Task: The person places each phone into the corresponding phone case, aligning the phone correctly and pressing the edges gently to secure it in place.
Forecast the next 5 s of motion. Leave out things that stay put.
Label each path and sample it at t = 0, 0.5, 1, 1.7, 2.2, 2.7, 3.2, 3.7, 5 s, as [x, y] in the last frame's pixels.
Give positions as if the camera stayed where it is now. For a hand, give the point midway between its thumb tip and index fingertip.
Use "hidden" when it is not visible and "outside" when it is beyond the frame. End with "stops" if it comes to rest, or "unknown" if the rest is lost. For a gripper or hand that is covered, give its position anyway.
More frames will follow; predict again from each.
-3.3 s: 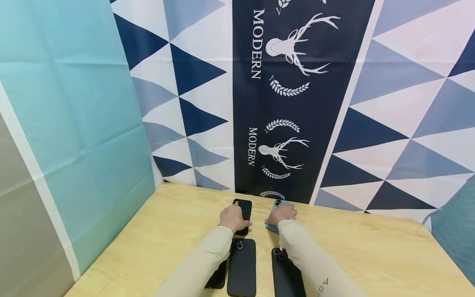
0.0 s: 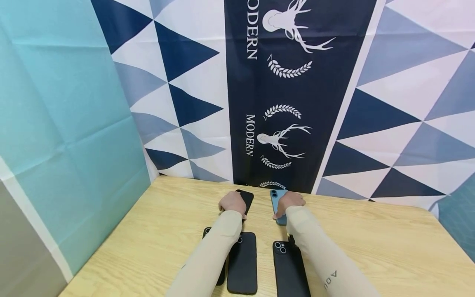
black phone case: [242, 205] [243, 205] [242, 207] [236, 208] [235, 210] [238, 202] [242, 202] [244, 207] [247, 218]
light blue phone: [281, 207] [281, 207] [277, 205] [277, 207] [282, 209] [289, 211] [281, 213] [278, 217] [281, 227]
left hand: [247, 205] [248, 204] [247, 206] [241, 205] [239, 206] [241, 199] [246, 201] [249, 207] [251, 217]
right hand: [290, 210] [291, 210] [286, 212] [291, 207] [299, 207] [306, 212] [299, 217] [295, 220] [298, 231]

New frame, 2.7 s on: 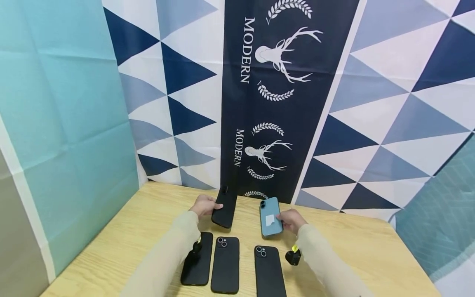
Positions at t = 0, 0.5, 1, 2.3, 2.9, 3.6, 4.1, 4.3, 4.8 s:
black phone case: [225, 207] [228, 207] [231, 211] [233, 221] [231, 229] [236, 234] [248, 236] [250, 237] [254, 241]
light blue phone: [271, 217] [264, 218] [260, 222] [263, 231] [262, 234] [259, 239] [253, 240] stops
left hand: [228, 204] [233, 206] [235, 211] [236, 221] [234, 228] [239, 232] [251, 234] [253, 237] [256, 241]
right hand: [285, 219] [279, 222] [276, 225] [278, 234] [274, 238] [267, 242] [264, 241] [264, 239] [261, 243]

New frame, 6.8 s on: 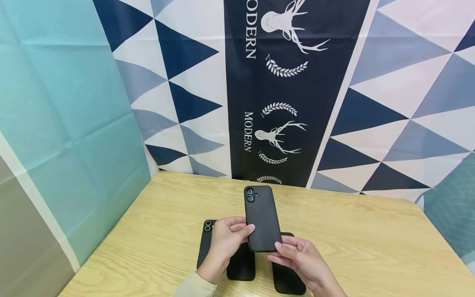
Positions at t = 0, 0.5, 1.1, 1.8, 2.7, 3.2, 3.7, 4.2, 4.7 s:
black phone case: [263, 218] [267, 212] [264, 215] [266, 216] [272, 215] [274, 219] [274, 224] [269, 228] [266, 233]
light blue phone: [263, 218] [267, 212] [264, 215] [266, 216] [272, 215] [274, 219] [274, 224] [269, 228] [266, 233]
left hand: [260, 224] [267, 232] [265, 233] [266, 235] [268, 235] [269, 238] [269, 238] [264, 222] [261, 226]
right hand: [278, 241] [283, 237] [280, 238] [280, 239] [285, 236] [285, 225] [285, 228] [282, 232] [282, 228]

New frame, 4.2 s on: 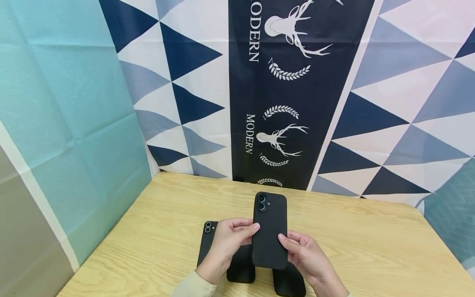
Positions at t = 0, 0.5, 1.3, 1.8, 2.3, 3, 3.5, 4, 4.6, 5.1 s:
black phone case: [270, 229] [267, 235] [270, 245] [265, 249] [263, 251] [267, 258] [269, 261] [265, 254] [287, 252] [323, 254]
light blue phone: [270, 229] [267, 235] [270, 245] [265, 249] [263, 251] [267, 258] [269, 261] [265, 254] [287, 252] [323, 254]
left hand: [265, 223] [262, 227] [266, 235] [261, 217] [259, 220] [265, 227] [267, 225] [260, 218] [252, 216] [241, 219]
right hand: [283, 234] [283, 229] [282, 227] [277, 229] [275, 230] [282, 225] [282, 227] [277, 260] [297, 259] [333, 261]

